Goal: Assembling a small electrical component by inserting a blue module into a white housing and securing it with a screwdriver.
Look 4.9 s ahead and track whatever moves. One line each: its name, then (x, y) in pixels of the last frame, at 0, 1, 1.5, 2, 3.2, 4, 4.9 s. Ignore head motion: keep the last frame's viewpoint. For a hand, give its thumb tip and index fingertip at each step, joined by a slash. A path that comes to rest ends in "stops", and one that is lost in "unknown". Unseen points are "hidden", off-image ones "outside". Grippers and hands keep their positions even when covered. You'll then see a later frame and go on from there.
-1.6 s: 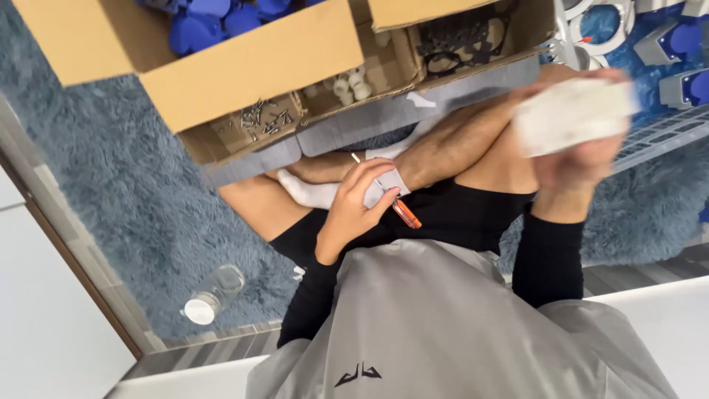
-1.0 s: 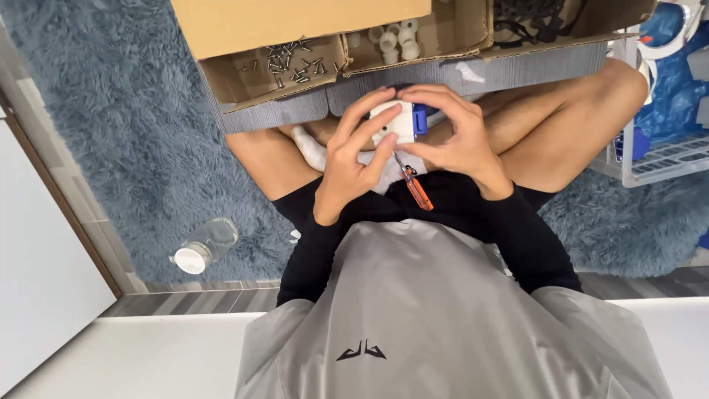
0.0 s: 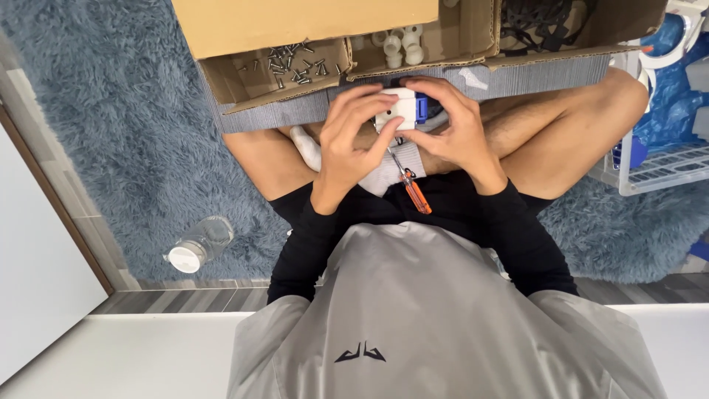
orange-handled screwdriver: (409, 182) (409, 182) (409, 182) (409, 182) (409, 182) (429, 174) (534, 128)
white plastic cable gland: (388, 112) hidden hidden (388, 111) (373, 61) (359, 64) (359, 64)
left hand: (401, 119)/(394, 104) (391, 121)/(403, 109) (382, 120)/(403, 109) (386, 116)/(380, 118) (385, 69)/(374, 63) (417, 127)/(407, 101) (415, 119)/(409, 92)
right hand: (395, 127)/(408, 84) (395, 131)/(408, 83) (393, 134)/(408, 84) (395, 131)/(408, 86) (395, 142)/(428, 81) (434, 192)/(432, 167) (588, 131)/(587, 123)

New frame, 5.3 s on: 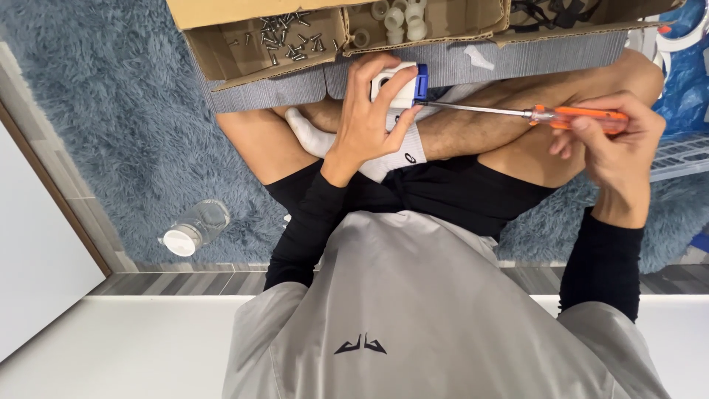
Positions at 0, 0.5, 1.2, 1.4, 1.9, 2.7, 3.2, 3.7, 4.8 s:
right hand: (574, 118)/(577, 108) (555, 136)/(573, 105) (584, 91)/(563, 101) (570, 107)/(572, 97) (575, 92)/(574, 101) (571, 116)/(581, 102) (581, 94)/(579, 95) (582, 95)/(576, 98) (579, 118)/(592, 107)

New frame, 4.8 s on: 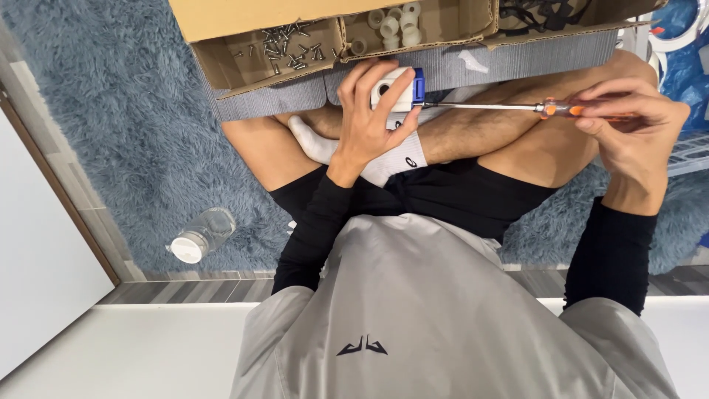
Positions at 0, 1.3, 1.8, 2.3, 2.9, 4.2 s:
orange-handled screwdriver: (543, 109) (562, 104) (551, 104) (546, 109) (537, 109) (530, 110)
left hand: (416, 102)/(410, 73) (424, 127)/(394, 70) (417, 117)/(401, 90) (387, 112)/(396, 112) (418, 117)/(413, 86) (421, 118)/(417, 85)
right hand: (573, 118)/(585, 106) (627, 117)/(628, 101) (625, 109)/(624, 97) (616, 110)/(613, 104) (603, 108)/(601, 103) (559, 122)/(575, 107)

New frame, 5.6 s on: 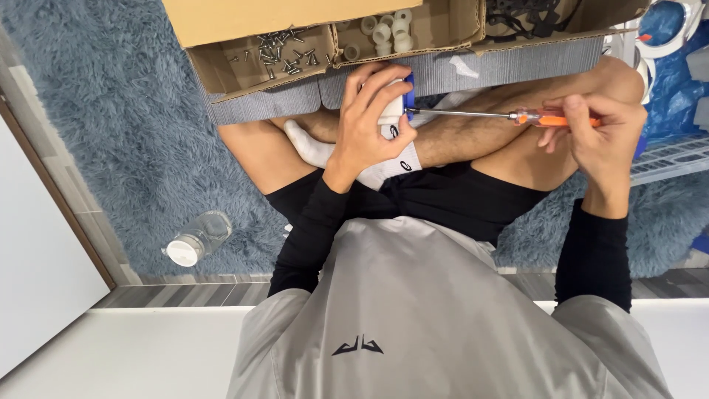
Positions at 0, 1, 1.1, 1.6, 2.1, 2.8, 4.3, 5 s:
orange-handled screwdriver: (517, 116) (521, 117) (521, 117) (520, 113) (523, 113) (527, 113) (547, 106) (531, 116)
left hand: (402, 111)/(409, 88) (401, 110)/(418, 83) (401, 110)/(418, 84) (402, 108)/(418, 84) (404, 107)/(418, 84) (410, 104)/(417, 86) (408, 121)/(375, 82) (390, 110)/(383, 108)
right hand: (566, 92)/(547, 106) (542, 134)/(561, 114) (564, 117)/(551, 100) (545, 143)/(554, 96) (546, 123)/(559, 109) (561, 125)/(568, 112) (621, 109)/(612, 102) (602, 118)/(598, 109)

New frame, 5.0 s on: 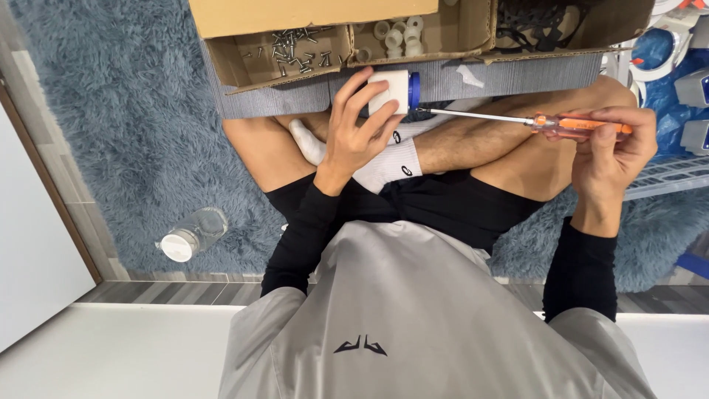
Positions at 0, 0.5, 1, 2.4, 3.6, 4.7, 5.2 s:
white socket housing with blue module: (392, 93) (392, 91) (394, 91) (399, 99) (401, 108) (397, 98) (397, 100)
orange-handled screwdriver: (536, 122) (529, 117) (522, 113) (517, 119) (515, 133) stops
left hand: (401, 108)/(394, 105) (414, 107)/(402, 92) (411, 106)/(404, 91) (410, 111)/(427, 97) (405, 124)/(425, 111) (403, 114)/(421, 99) (403, 114)/(421, 99)
right hand: (605, 125)/(600, 117) (599, 123)/(590, 112) (568, 116)/(565, 109) (540, 130)/(554, 115) (540, 141)/(557, 121) (543, 135)/(554, 121) (540, 138)/(548, 127)

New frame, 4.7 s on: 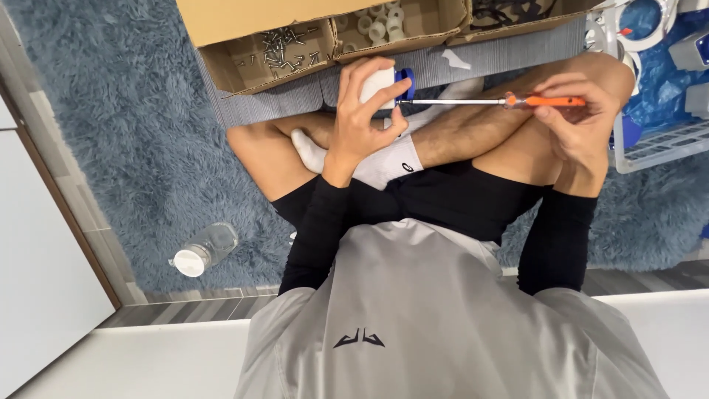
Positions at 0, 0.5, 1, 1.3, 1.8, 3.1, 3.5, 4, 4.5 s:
orange-handled screwdriver: (505, 102) (505, 106) (507, 104) (506, 103) (515, 101) (516, 107) (526, 109) (519, 104) (514, 101)
left hand: (393, 103)/(408, 85) (394, 103)/(409, 85) (395, 103)/(408, 85) (395, 102)/(409, 84) (404, 98)/(408, 84) (383, 107)/(356, 87) (405, 103)/(372, 65) (414, 109)/(385, 99) (408, 105)/(402, 93)
right hand: (535, 109)/(544, 94) (532, 112)/(540, 101) (537, 105)/(543, 95) (548, 90)/(528, 91) (545, 107)/(552, 93) (563, 110)/(564, 103) (584, 103)/(584, 102) (578, 99)/(583, 96) (569, 96)/(576, 90)

